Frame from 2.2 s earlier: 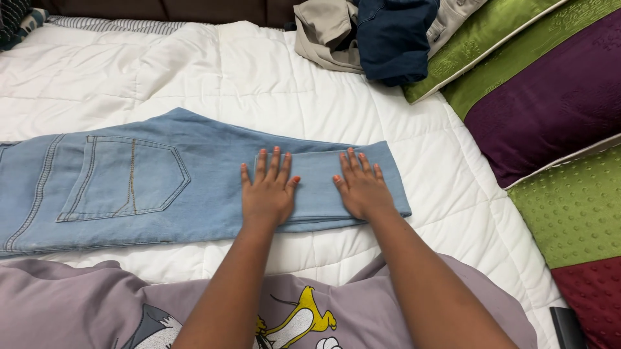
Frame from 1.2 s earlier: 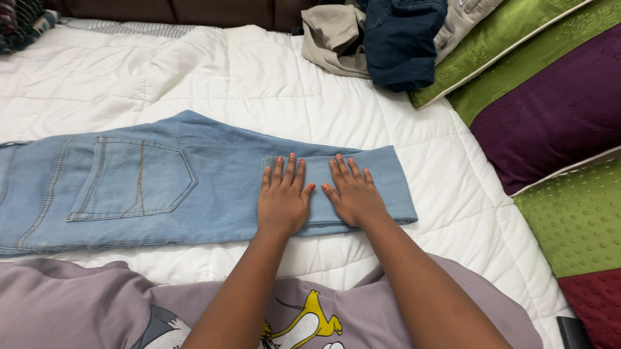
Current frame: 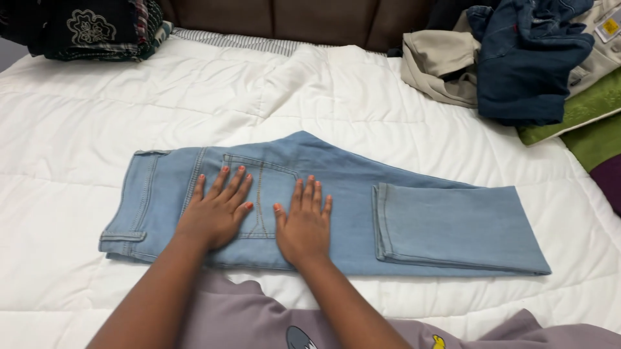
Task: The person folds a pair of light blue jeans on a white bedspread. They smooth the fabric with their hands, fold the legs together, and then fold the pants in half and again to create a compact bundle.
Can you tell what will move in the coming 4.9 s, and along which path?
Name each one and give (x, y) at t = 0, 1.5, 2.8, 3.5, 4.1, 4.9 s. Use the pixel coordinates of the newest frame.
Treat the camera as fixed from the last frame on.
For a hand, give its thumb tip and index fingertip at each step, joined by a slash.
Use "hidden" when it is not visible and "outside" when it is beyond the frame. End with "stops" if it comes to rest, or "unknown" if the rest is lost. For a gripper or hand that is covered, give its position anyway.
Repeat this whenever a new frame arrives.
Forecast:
left hand: (248, 204)/(247, 176) (221, 172)/(202, 144) (251, 186)/(246, 157) (227, 184)/(217, 156) (231, 182)/(220, 154) (240, 183)/(235, 154)
right hand: (278, 205)/(303, 181) (282, 189)/(307, 164) (255, 193)/(267, 165) (299, 198)/(312, 173) (333, 191)/(355, 171) (339, 192)/(366, 170)

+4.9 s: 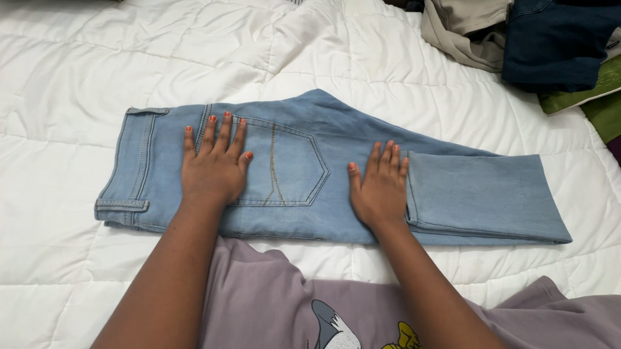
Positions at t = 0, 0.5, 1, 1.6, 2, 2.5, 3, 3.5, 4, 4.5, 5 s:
left hand: (249, 151)/(243, 121) (238, 149)/(227, 116) (227, 148)/(204, 112) (248, 151)/(240, 120) (226, 150)/(205, 116) (270, 150)/(258, 113) (224, 155)/(202, 120) (253, 160)/(249, 128) (205, 149)/(182, 120) (244, 161)/(245, 134) (245, 162)/(245, 133)
right hand: (352, 163)/(381, 141) (326, 158)/(360, 141) (266, 164)/(291, 134) (257, 160)/(288, 131) (298, 162)/(313, 134) (272, 168)/(290, 136) (319, 176)/(336, 149) (267, 179)/(278, 150) (320, 173)/(335, 150) (300, 175)/(313, 148) (273, 208)/(275, 202)

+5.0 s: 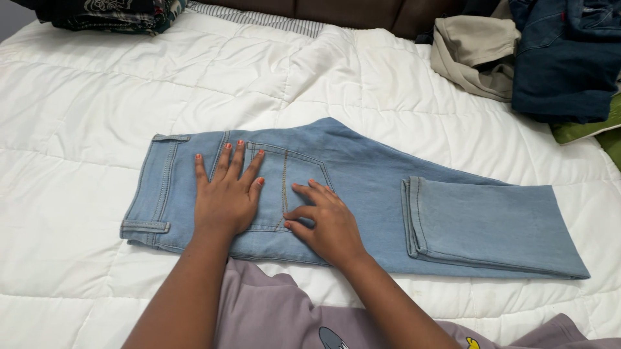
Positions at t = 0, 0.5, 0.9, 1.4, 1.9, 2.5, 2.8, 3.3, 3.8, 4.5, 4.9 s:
left hand: (259, 179)/(261, 152) (261, 179)/(261, 153) (262, 178)/(262, 151) (262, 177)/(263, 150) (287, 204)/(295, 179) (296, 229)/(293, 185) (304, 230)/(298, 183) (292, 214)/(292, 180) (290, 207)/(278, 165) (264, 186)/(263, 160) (240, 183)/(235, 154)
right hand: (286, 226)/(288, 220) (317, 182)/(315, 181) (290, 221)/(284, 212) (299, 215)/(300, 214) (295, 210)/(293, 212) (297, 210)/(297, 212) (303, 215)/(303, 218) (327, 220)/(311, 214) (323, 224)/(316, 206) (316, 204)/(328, 177) (356, 201)/(372, 179)

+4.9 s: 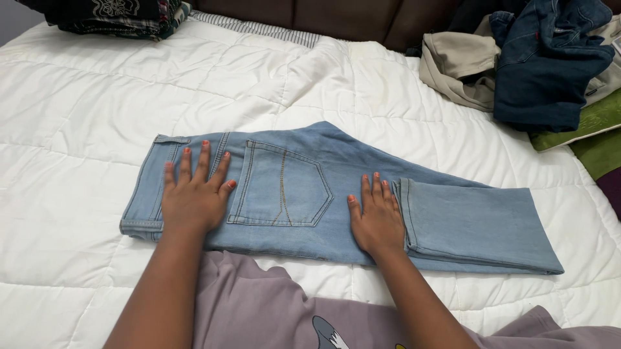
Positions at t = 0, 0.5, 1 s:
left hand: (235, 177)/(231, 149) (268, 182)/(266, 156) (202, 168)/(161, 141)
right hand: (349, 195)/(365, 174) (292, 200)/(303, 173) (510, 207)/(544, 203)

